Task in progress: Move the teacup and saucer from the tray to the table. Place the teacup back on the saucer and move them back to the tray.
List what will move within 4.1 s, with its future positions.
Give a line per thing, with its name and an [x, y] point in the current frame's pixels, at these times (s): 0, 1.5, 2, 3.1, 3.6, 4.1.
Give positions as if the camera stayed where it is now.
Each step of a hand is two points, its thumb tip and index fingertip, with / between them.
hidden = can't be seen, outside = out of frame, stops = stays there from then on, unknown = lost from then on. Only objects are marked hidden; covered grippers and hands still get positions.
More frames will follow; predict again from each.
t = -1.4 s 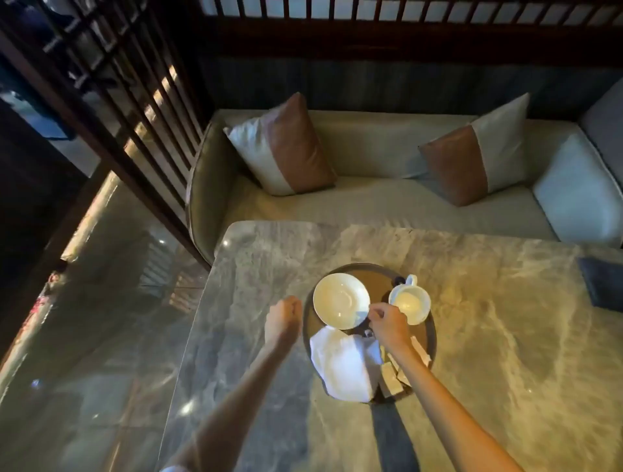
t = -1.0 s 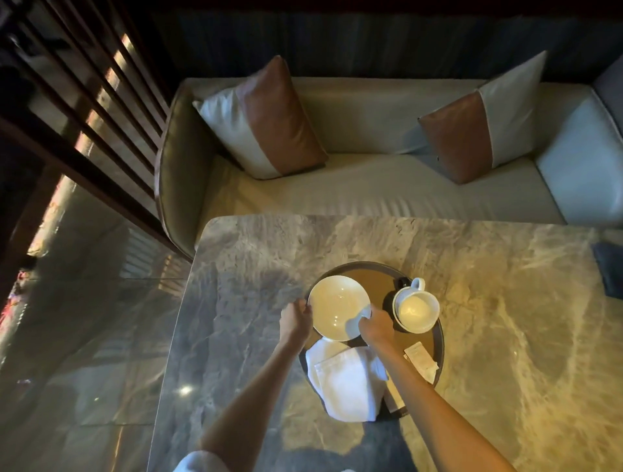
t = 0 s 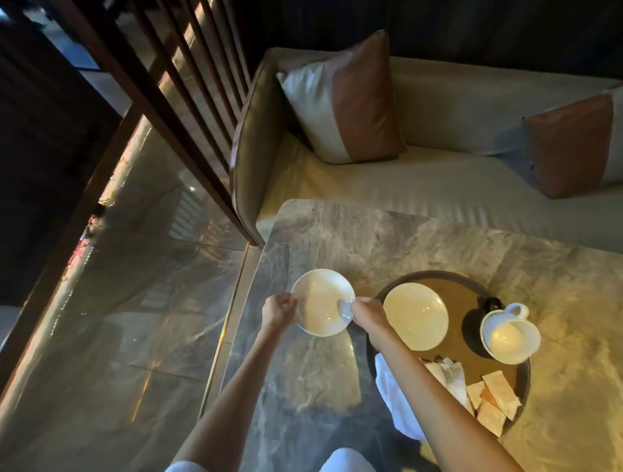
white saucer: [416, 316] [411, 315] [403, 308] [317, 386] stops
left hand: [294, 303]/[301, 303] [387, 321]/[386, 311] [376, 315]/[380, 320] [285, 405]/[297, 383] [411, 345]/[417, 334] [508, 334]/[498, 318]
right hand: [352, 312]/[349, 318] [444, 331]/[448, 313] [438, 329]/[426, 310] [338, 410]/[332, 384] [487, 358]/[476, 337] [534, 343]/[527, 333]

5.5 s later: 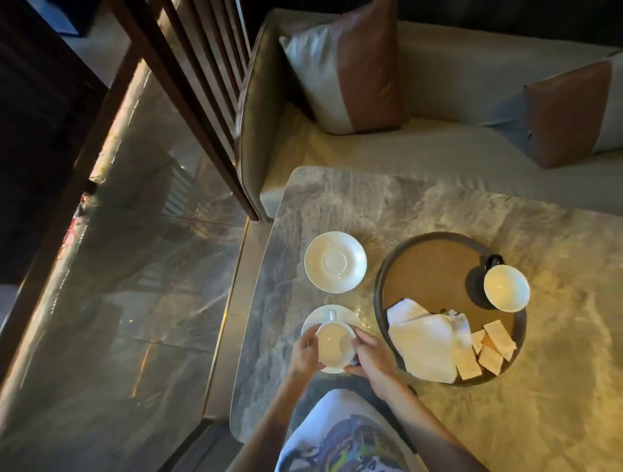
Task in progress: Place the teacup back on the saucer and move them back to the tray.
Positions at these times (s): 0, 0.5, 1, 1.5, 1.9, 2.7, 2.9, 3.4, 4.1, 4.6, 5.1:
black teacup with white interior: [505, 287] [505, 287] [505, 287] [505, 287] [505, 287] [502, 286] [487, 267] [347, 246] [339, 256] stops
left hand: [314, 339]/[327, 328] [314, 335]/[327, 326] [315, 335]/[326, 324] [312, 337]/[325, 326] [337, 318]/[332, 310] [483, 284]/[483, 274] [467, 265]/[473, 255] [333, 249]/[339, 229] [330, 264]/[329, 243] [327, 263]/[327, 245] [315, 250]/[312, 244]
right hand: [351, 339]/[343, 327] [352, 341]/[347, 327] [354, 337]/[347, 324] [352, 334]/[344, 325] [397, 325]/[388, 319] [521, 299]/[514, 274] [504, 275]/[498, 255] [386, 228]/[362, 236] [371, 238]/[351, 246] [366, 240]/[351, 252] [376, 251]/[368, 262]

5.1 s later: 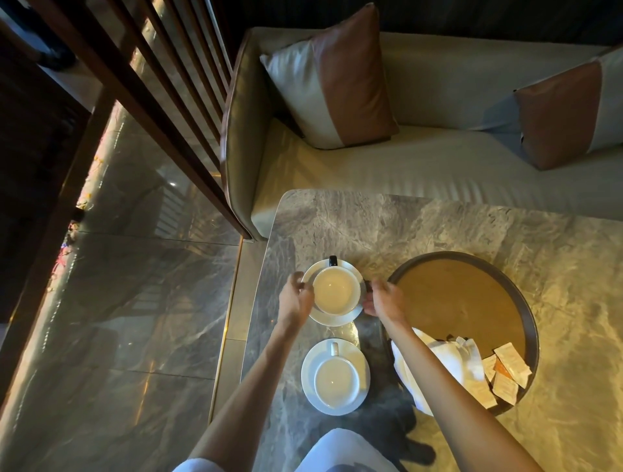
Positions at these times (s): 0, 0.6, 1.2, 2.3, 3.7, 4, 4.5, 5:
white saucer: [333, 293] [333, 294] [353, 288] [426, 300] stops
white saucer: [336, 377] [336, 377] [336, 377] [336, 377] [336, 377] [336, 377] [340, 370] [443, 347]
white teacup: [336, 381] [336, 381] [336, 381] [336, 381] [336, 381] [336, 380] [343, 373] [454, 350]
black teacup with white interior: [336, 290] [336, 291] [357, 284] [427, 297] [438, 297] stops
left hand: [310, 286]/[307, 277] [299, 304]/[308, 300] [319, 302]/[331, 299] [398, 312]/[409, 311] [292, 379]/[298, 382] [307, 388]/[311, 386] [305, 383]/[309, 377] [403, 354]/[405, 346]
right hand: [375, 279]/[368, 290] [365, 299]/[362, 294] [391, 300]/[383, 291] [457, 310]/[453, 303] [377, 372]/[374, 372] [370, 380]/[366, 376] [382, 373]/[373, 366] [495, 360]/[485, 355]

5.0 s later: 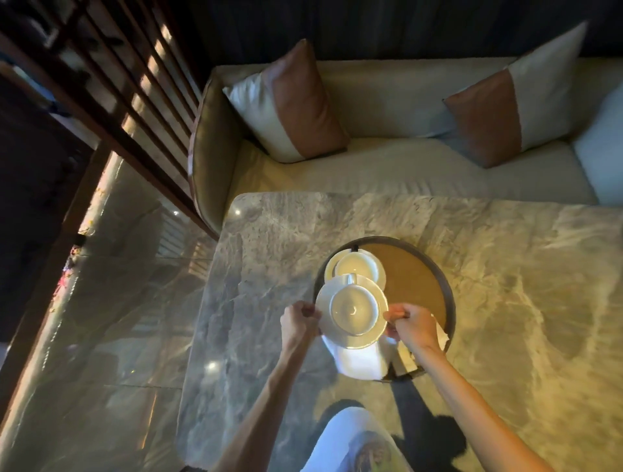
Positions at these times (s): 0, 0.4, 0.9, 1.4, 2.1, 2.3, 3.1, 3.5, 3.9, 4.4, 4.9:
white saucer: [351, 311] [418, 288] [422, 287] [417, 290] stops
white teacup: [353, 309] [423, 284] [427, 284] [421, 288] [420, 286] [421, 286] [420, 287] [418, 288] [418, 288] [416, 287] [422, 287]
white cloth napkin: [360, 357] [360, 357] [360, 357] [360, 357] [360, 357] [360, 357] [360, 357] [360, 357] [360, 357] [360, 357] [363, 342]
left hand: [313, 318]/[317, 312] [386, 292]/[394, 291] [394, 282]/[397, 283] [389, 283]/[394, 284] [389, 289]/[392, 287] [389, 291]/[387, 291] [396, 310]/[397, 304] [377, 303]/[381, 305] [371, 301]/[375, 301] [371, 301]/[371, 301] [342, 357]/[344, 332]
right hand: [396, 319]/[384, 315] [455, 296]/[451, 293] [452, 298]/[448, 292] [444, 299]/[439, 296] [447, 301]/[444, 296] [451, 297]/[447, 294] [443, 307]/[441, 304] [440, 308]/[440, 304] [442, 307]/[442, 303] [440, 308]/[441, 303] [398, 346]/[400, 340]

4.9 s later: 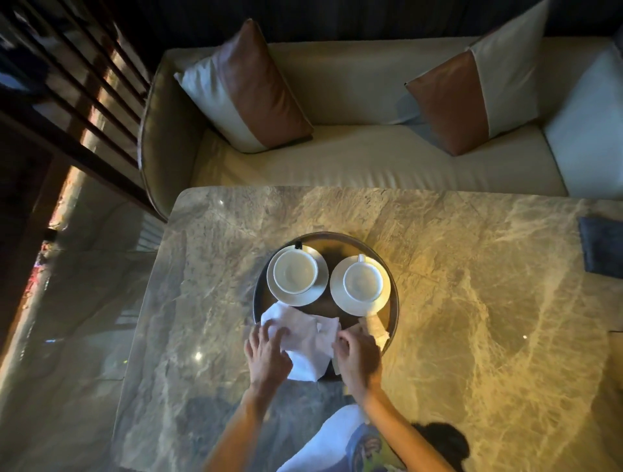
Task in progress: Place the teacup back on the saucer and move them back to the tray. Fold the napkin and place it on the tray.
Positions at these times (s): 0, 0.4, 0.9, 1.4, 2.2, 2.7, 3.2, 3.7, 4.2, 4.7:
white cloth napkin: [302, 341] [293, 348] [305, 407] [407, 421] [548, 288] [553, 427] [591, 454] [484, 446] [572, 298] outside
left hand: [279, 356]/[284, 330] [276, 382]/[276, 372] [294, 401]/[312, 387] [376, 454]/[355, 363] [398, 109]/[418, 219] unknown
right hand: [333, 345]/[337, 339] [318, 357]/[311, 340] [313, 408]/[315, 351] unknown

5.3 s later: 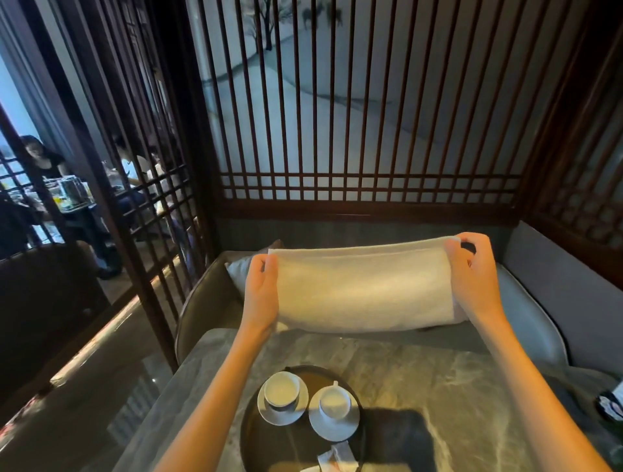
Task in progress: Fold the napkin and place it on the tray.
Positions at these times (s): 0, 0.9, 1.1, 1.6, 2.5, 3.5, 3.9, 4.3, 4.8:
white cloth napkin: [365, 288] [359, 305] [357, 312] [361, 321] [364, 326] [389, 320] [389, 323] [389, 320] [392, 315]
left hand: [273, 257]/[273, 256] [329, 263]/[332, 263] [348, 262]/[351, 261] [353, 265]/[359, 264] [356, 268]/[362, 277] [376, 316]/[381, 310] [377, 318]/[361, 307] [367, 287]/[376, 283] [389, 327]/[387, 323]
right hand: [451, 240]/[453, 237] [384, 277]/[363, 268] [377, 277]/[357, 272] [360, 282]/[359, 265] [351, 288]/[357, 273] [383, 286]/[379, 274] [390, 289]/[387, 276] [380, 290]/[377, 276] [383, 291]/[376, 280]

